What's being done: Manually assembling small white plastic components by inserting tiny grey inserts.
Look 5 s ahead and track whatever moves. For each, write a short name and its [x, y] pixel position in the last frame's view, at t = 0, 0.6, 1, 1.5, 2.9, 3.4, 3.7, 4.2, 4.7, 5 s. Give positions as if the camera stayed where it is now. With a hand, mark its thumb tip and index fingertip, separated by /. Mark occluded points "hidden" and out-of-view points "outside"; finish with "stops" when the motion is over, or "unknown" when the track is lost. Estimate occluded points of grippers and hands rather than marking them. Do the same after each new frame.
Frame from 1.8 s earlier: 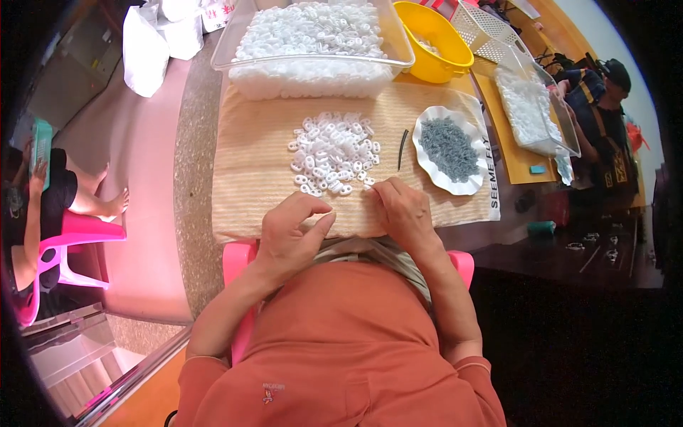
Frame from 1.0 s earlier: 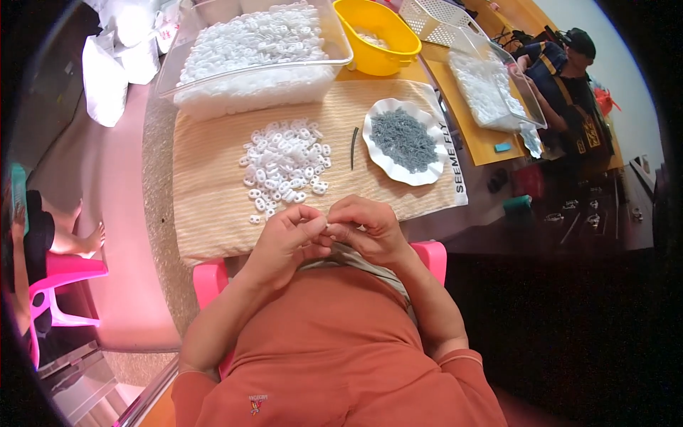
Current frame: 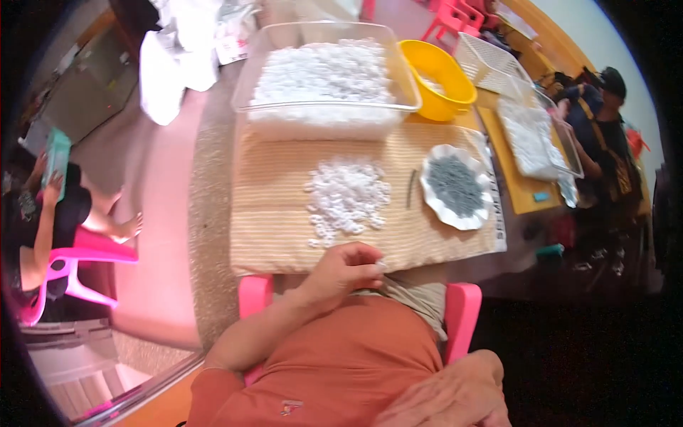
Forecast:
white plastic base piece: [381, 265] [368, 262] [368, 263] hidden [373, 262] [371, 258] [369, 259] [367, 261] [367, 260] [366, 254]
right hand: outside [442, 205]/[445, 203] [428, 185]/[429, 175] [428, 184]/[430, 184] [419, 207]/[421, 203] [376, 258]/[378, 252] [374, 257]/[375, 251] stops

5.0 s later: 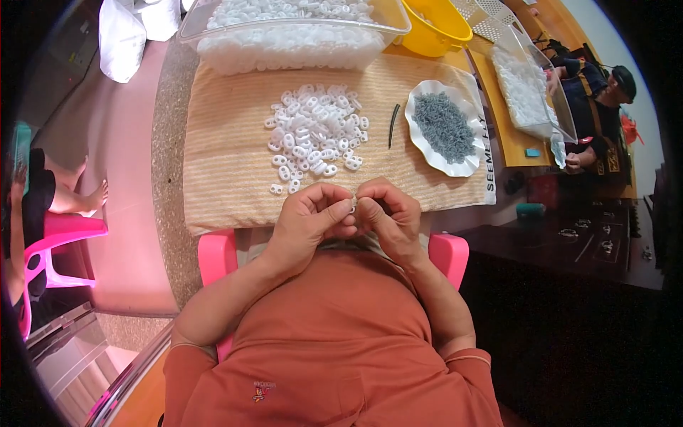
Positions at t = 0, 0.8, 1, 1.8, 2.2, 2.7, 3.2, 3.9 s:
right hand: [364, 202]/[360, 203] [363, 202]/[359, 205] [362, 201]/[358, 205] [358, 204]/[357, 206] [359, 203]/[356, 207] [357, 203]/[356, 208] [362, 196]/[353, 203] [368, 178]/[364, 164]

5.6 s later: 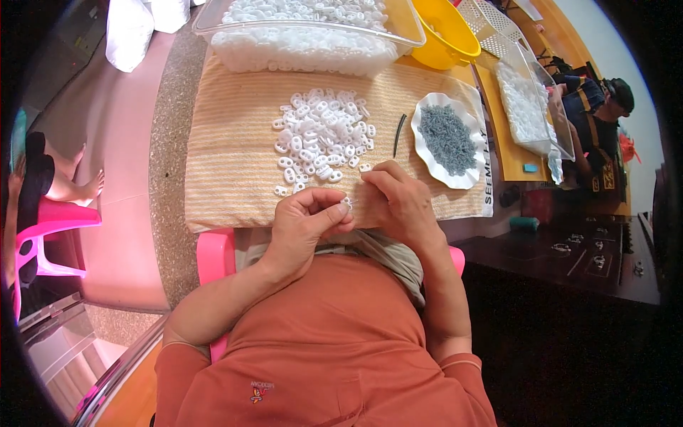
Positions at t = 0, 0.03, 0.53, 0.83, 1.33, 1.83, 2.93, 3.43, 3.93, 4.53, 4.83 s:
white two-hole plastic cover: hidden hidden hidden hidden [372, 189] [371, 192] [364, 194] [355, 202] [359, 200] stops
right hand: [374, 194]/[371, 180] [375, 195]/[372, 179] [377, 187]/[366, 173] [370, 188]/[364, 175] [372, 198]/[369, 179] [370, 201]/[367, 182] [371, 198]/[365, 179] [358, 212]/[350, 191] [362, 208]/[355, 187] [367, 206]/[361, 186] [368, 206]/[362, 186]

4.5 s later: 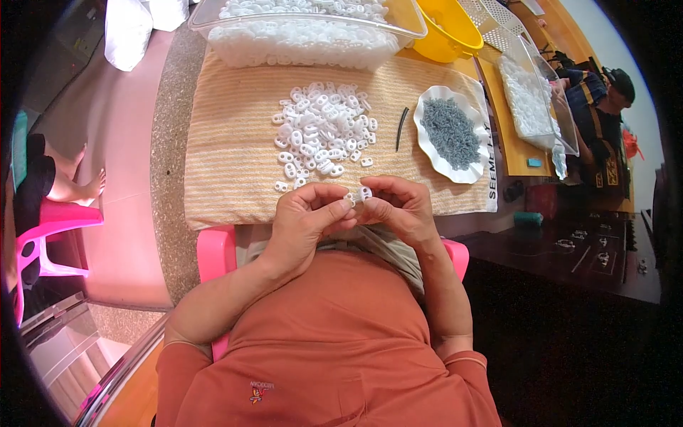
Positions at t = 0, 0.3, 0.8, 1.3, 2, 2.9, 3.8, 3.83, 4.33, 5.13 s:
white plastic base piece: [350, 199] [350, 200] [351, 201] [351, 201] [352, 202] [354, 202] [356, 214] [356, 213] [366, 216] hidden
white two-hole plastic cover: [365, 193] [366, 194] [367, 195] [364, 198] [360, 202] [361, 201] [359, 213] [358, 212] [366, 215] hidden
left hand: [344, 201]/[345, 193] [344, 202]/[346, 193] [345, 202]/[347, 194] [347, 203]/[349, 195] [348, 203]/[351, 196] [347, 203]/[350, 196] [353, 215]/[348, 215] [353, 215]/[348, 215] [356, 215]/[354, 208] [357, 216]/[356, 206]
right hand: [369, 201]/[363, 181] [370, 201]/[364, 180] [371, 203]/[364, 182] [369, 206]/[361, 185] [365, 210]/[356, 190] [365, 210]/[355, 191] [363, 228]/[354, 205] [362, 228]/[354, 205] [367, 222]/[366, 210] [445, 67]/[443, 59]

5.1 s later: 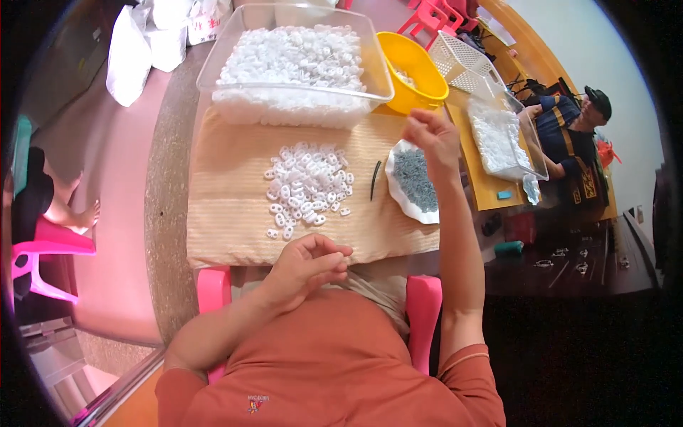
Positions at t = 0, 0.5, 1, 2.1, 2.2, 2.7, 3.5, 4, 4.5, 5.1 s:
white plastic base piece: hidden hidden [346, 190] [337, 247] [338, 255] [344, 260] [346, 265] [348, 269] hidden hidden
left hand: [337, 257]/[337, 249] [338, 258]/[338, 253] [338, 258]/[338, 253] [331, 250]/[330, 246] [331, 252]/[329, 247] [337, 262]/[343, 250] [340, 267]/[343, 260] stops
right hand: [411, 122]/[410, 114] [354, 190]/[351, 177] [354, 194]/[356, 187] [347, 260]/[345, 246] [354, 256]/[353, 242] [420, 211]/[424, 202] [416, 200]/[419, 198] [416, 200]/[418, 198] [423, 193]/[427, 185] [423, 191]/[424, 188]

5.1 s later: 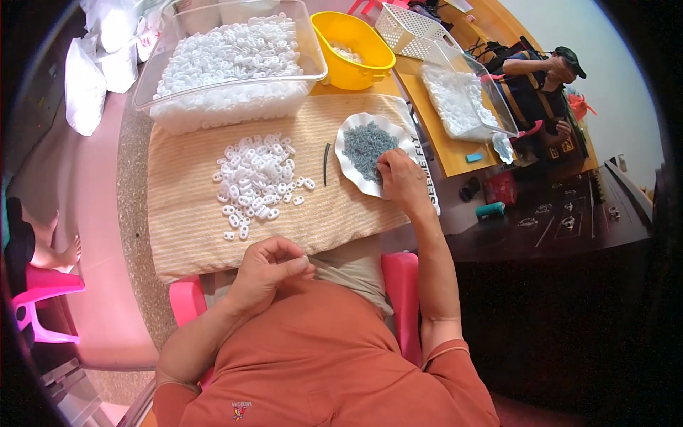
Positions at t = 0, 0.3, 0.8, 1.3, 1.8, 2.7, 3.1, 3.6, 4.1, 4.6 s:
left hand: [303, 261]/[302, 254] [303, 262]/[302, 255] [304, 262]/[302, 254] [302, 260]/[300, 252] [299, 256]/[301, 247] [304, 253]/[317, 253] [302, 253]/[310, 257] [303, 256]/[303, 257] stops
right hand: [382, 165]/[384, 163] [386, 157]/[386, 148] [382, 156]/[385, 154] [382, 156]/[388, 158] [383, 156]/[389, 160] [314, 252]/[319, 249] [311, 256]/[316, 250] [312, 251]/[310, 253] [311, 252]/[306, 252] [359, 199]/[360, 199]

